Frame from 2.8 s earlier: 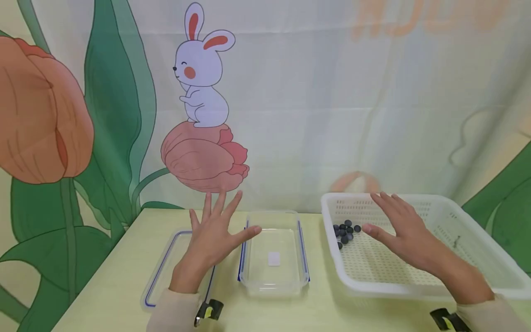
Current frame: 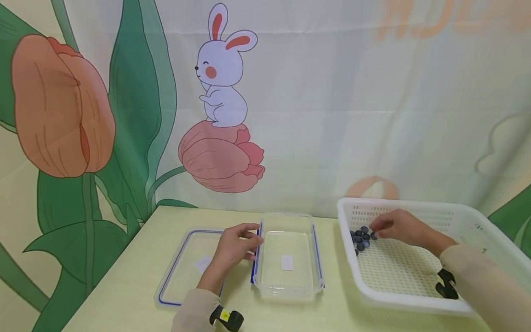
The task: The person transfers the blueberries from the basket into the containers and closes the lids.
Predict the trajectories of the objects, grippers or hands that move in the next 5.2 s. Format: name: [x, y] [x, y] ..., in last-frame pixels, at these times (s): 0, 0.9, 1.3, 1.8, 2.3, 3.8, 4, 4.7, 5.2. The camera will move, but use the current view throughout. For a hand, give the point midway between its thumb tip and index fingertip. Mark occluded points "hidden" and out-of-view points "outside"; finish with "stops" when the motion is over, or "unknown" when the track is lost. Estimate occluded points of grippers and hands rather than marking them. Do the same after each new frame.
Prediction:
blueberry: [374, 236] [379, 230] [381, 208] [377, 196] [353, 203] [278, 267] [278, 270] [276, 274] [277, 286]
right hand: [364, 228] [368, 227] [371, 207] [369, 195] [348, 202] [280, 262] [278, 265] [277, 269] [288, 254]

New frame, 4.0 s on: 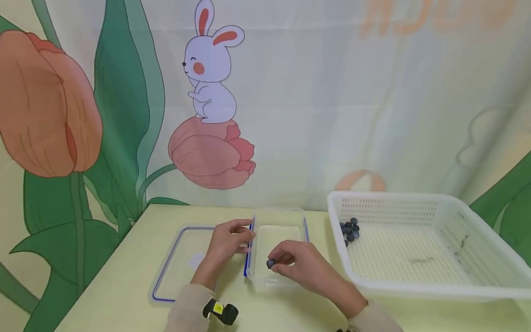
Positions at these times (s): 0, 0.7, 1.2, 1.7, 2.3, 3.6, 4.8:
blueberry: [270, 263] [269, 267] [269, 279] stops
right hand: [270, 258] [270, 261] [280, 246] [300, 225] [326, 197] [348, 207] [348, 232]

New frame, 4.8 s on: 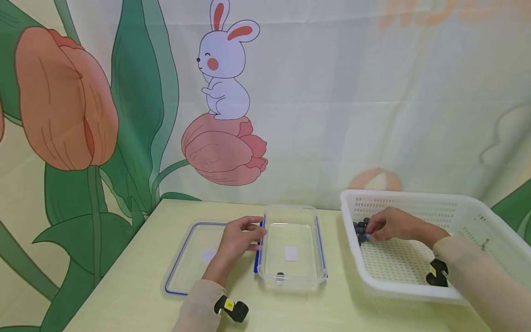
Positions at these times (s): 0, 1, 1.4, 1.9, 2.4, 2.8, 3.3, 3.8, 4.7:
blueberry: [368, 236] [363, 194] [354, 189] [336, 208] [308, 229] [291, 253] [282, 268] [285, 268] [290, 266]
right hand: [360, 232] [356, 192] [348, 189] [330, 205] [306, 227] [289, 249] [281, 262] [281, 262] [305, 236]

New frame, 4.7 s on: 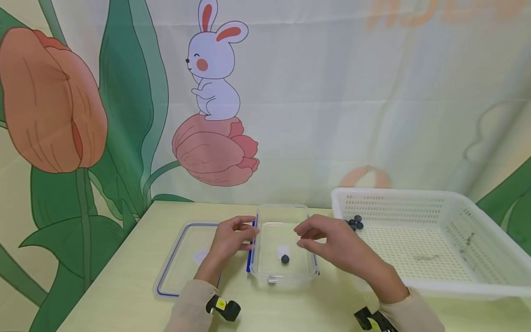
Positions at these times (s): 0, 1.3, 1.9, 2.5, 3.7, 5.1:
blueberry: hidden hidden hidden [353, 232] [353, 221] [303, 216]
right hand: [296, 234] [343, 197] [345, 210] [346, 227] [346, 217] [301, 214]

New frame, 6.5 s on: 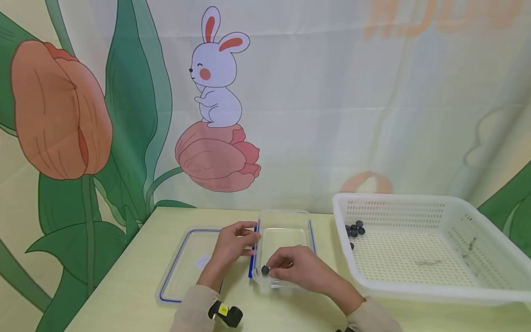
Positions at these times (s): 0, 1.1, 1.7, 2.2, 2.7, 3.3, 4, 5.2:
blueberry: [265, 270] [264, 258] stops
blueberry: [359, 223] [359, 223] [359, 223] [359, 223] [359, 223] [359, 230] [360, 231] [350, 195]
right hand: [269, 263] [318, 198] [343, 189] [349, 204] [351, 217] [352, 225] [354, 228] [343, 194]

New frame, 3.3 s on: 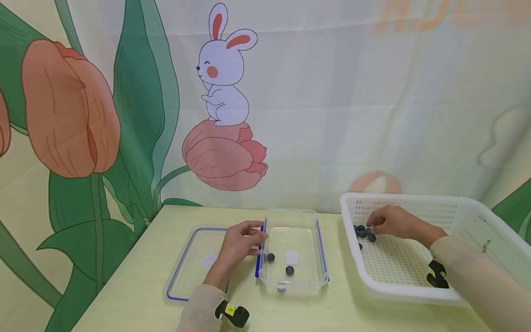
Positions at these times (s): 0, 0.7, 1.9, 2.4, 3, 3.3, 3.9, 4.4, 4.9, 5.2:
blueberry: [368, 231] [369, 232] [359, 196] [333, 218] [292, 262] [290, 272] [293, 290] stops
right hand: [360, 225] [362, 229] [352, 194] [330, 214] [290, 253] [287, 264] [289, 266] [293, 255] [318, 230] [334, 213]

